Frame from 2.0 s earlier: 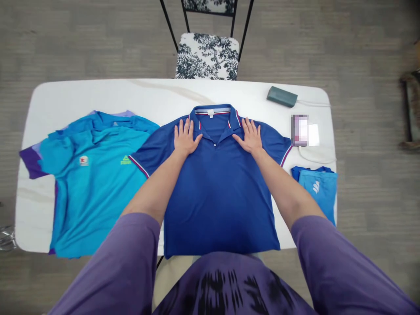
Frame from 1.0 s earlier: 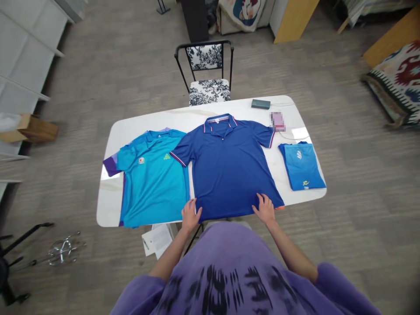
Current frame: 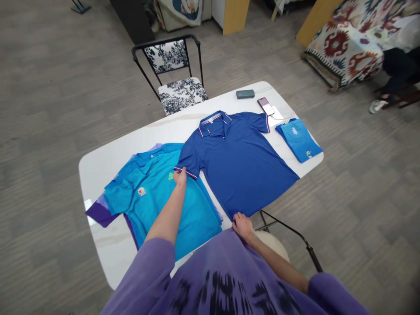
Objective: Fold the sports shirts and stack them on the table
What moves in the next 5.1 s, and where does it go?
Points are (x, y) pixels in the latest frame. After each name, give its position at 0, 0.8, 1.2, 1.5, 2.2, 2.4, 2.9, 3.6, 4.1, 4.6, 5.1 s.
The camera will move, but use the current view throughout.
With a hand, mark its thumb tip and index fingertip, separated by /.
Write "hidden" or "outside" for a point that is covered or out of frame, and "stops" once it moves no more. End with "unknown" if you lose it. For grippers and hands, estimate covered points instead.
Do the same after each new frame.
navy blue polo shirt: (240, 164) (252, 159) (252, 158) (249, 157) (248, 152) (248, 151) (256, 148) (270, 151) (265, 154) (246, 157) (246, 158)
left hand: (185, 163)/(183, 167) (238, 120)/(233, 122) (230, 134)/(227, 131) (210, 134)/(206, 132) (209, 127)/(207, 127) (214, 127)/(211, 125) (247, 140)/(243, 132) (279, 118)/(274, 117) (250, 115)/(251, 116) (227, 135)/(221, 133) (232, 124)/(228, 121)
right hand: (234, 224)/(235, 222) (276, 198)/(268, 195) (271, 190)/(268, 189) (252, 174)/(251, 173) (249, 175)/(249, 174) (250, 175)/(250, 174) (255, 174)/(254, 174) (309, 167)/(310, 164) (303, 177)/(300, 176) (286, 190)/(281, 188) (274, 173)/(271, 173)

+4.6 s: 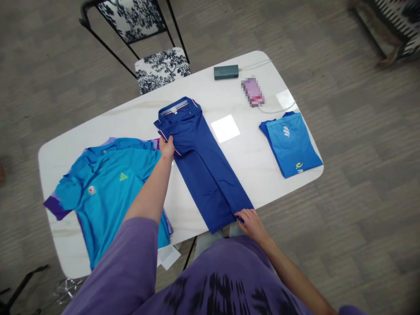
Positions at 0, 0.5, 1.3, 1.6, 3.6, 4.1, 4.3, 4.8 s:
navy blue polo shirt: (203, 166) (201, 167) (201, 162) (201, 163) (179, 224) (189, 154) stops
left hand: (175, 135)/(170, 132) (181, 121)/(178, 116) (191, 101)/(190, 100) (207, 116)/(204, 106) outside/(153, 293) (149, 142)/(148, 146) (162, 142)/(159, 144) (159, 141)/(157, 142)
right hand: (240, 220)/(234, 216) (230, 195)/(228, 192) (227, 185)/(226, 181) (226, 186)/(225, 181) (246, 280)/(248, 257) (193, 118)/(201, 111) (199, 124)/(205, 120) (195, 126)/(200, 124)

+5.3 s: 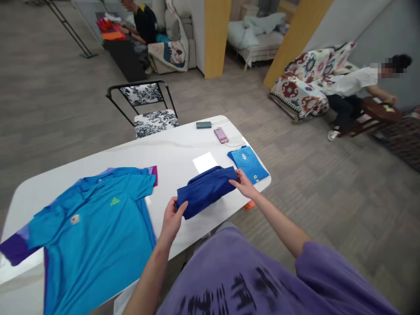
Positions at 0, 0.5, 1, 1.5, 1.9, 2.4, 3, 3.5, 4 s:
navy blue polo shirt: (207, 190) (261, 170) (250, 164) (248, 168) (245, 164) stops
turquoise T-shirt with green logo: (97, 241) (97, 241) (97, 241) (97, 241) (97, 241) (100, 236) (113, 228) (184, 191) (196, 182)
left hand: (187, 201)/(184, 201) (242, 159)/(238, 162) (223, 195)/(217, 195) (178, 249)/(174, 251) (141, 257)/(136, 259) (128, 268)/(131, 267) (151, 256)/(153, 256) (225, 200)/(225, 199) (185, 168)/(181, 165)
right hand: (230, 181)/(232, 176) (274, 145)/(276, 142) (247, 160)/(246, 152) (238, 165)/(237, 157) (177, 189)/(179, 186) (136, 182)/(139, 178) (150, 166)/(151, 166) (207, 142)/(206, 143) (202, 151)/(200, 147)

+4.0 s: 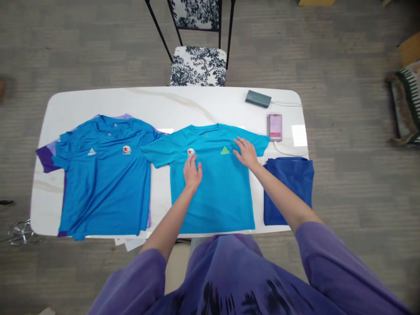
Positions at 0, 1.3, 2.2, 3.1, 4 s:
turquoise T-shirt with green logo: (211, 179) (211, 179) (209, 173) (222, 173) (219, 177)
left hand: (201, 164)/(199, 156) (174, 213)/(171, 197) (137, 137)/(134, 139) (190, 162)/(188, 152) (184, 172)/(183, 159)
right hand: (235, 149)/(235, 139) (210, 232)/(213, 218) (165, 232)/(166, 227) (205, 219)/(206, 214) (181, 119)/(185, 120)

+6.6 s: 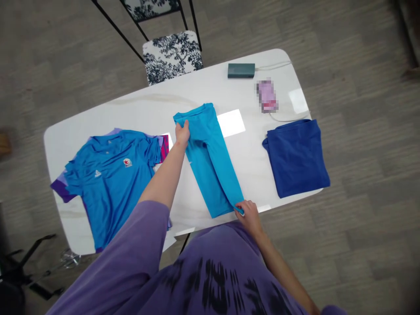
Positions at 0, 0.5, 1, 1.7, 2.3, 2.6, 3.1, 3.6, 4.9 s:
turquoise T-shirt with green logo: (209, 160) (209, 160) (214, 157) (209, 161) (193, 184) (181, 223) (193, 173) (202, 160) (342, 206)
left hand: (188, 121)/(185, 121) (203, 119)/(197, 114) (216, 97)/(211, 98) (204, 154)/(196, 145) (202, 230)/(200, 226) (172, 271)/(175, 243) (163, 157)/(165, 156) (187, 142)/(180, 142) (328, 185)/(311, 181)
right hand: (236, 209)/(235, 208) (233, 200)/(232, 197) (236, 200)/(233, 195) (241, 196)/(244, 193) (226, 225)/(231, 220) (220, 266)/(226, 256) (211, 153)/(218, 148) (215, 143)/(219, 140) outside

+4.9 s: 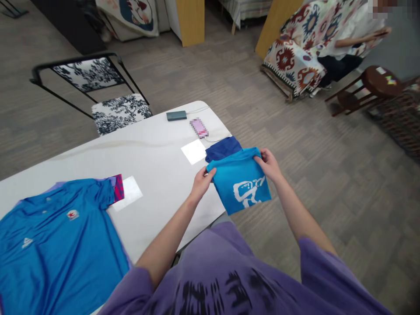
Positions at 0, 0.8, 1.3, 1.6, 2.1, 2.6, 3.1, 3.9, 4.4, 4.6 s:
turquoise T-shirt with green logo: (240, 180) (232, 163) (224, 159) stops
blue T-shirt with white logo: (62, 254) (62, 254) (62, 254) (66, 254) (60, 257) (42, 267) (27, 274) (118, 216) (164, 186) (164, 187)
right hand: (254, 156)/(255, 153) (222, 167)/(222, 157) (150, 220)/(154, 219) (92, 222)/(98, 219) (70, 205)/(77, 200) (64, 204)/(74, 195) (52, 197)/(67, 190) (144, 151)/(148, 150) (185, 143)/(186, 134) (194, 171)/(191, 164)

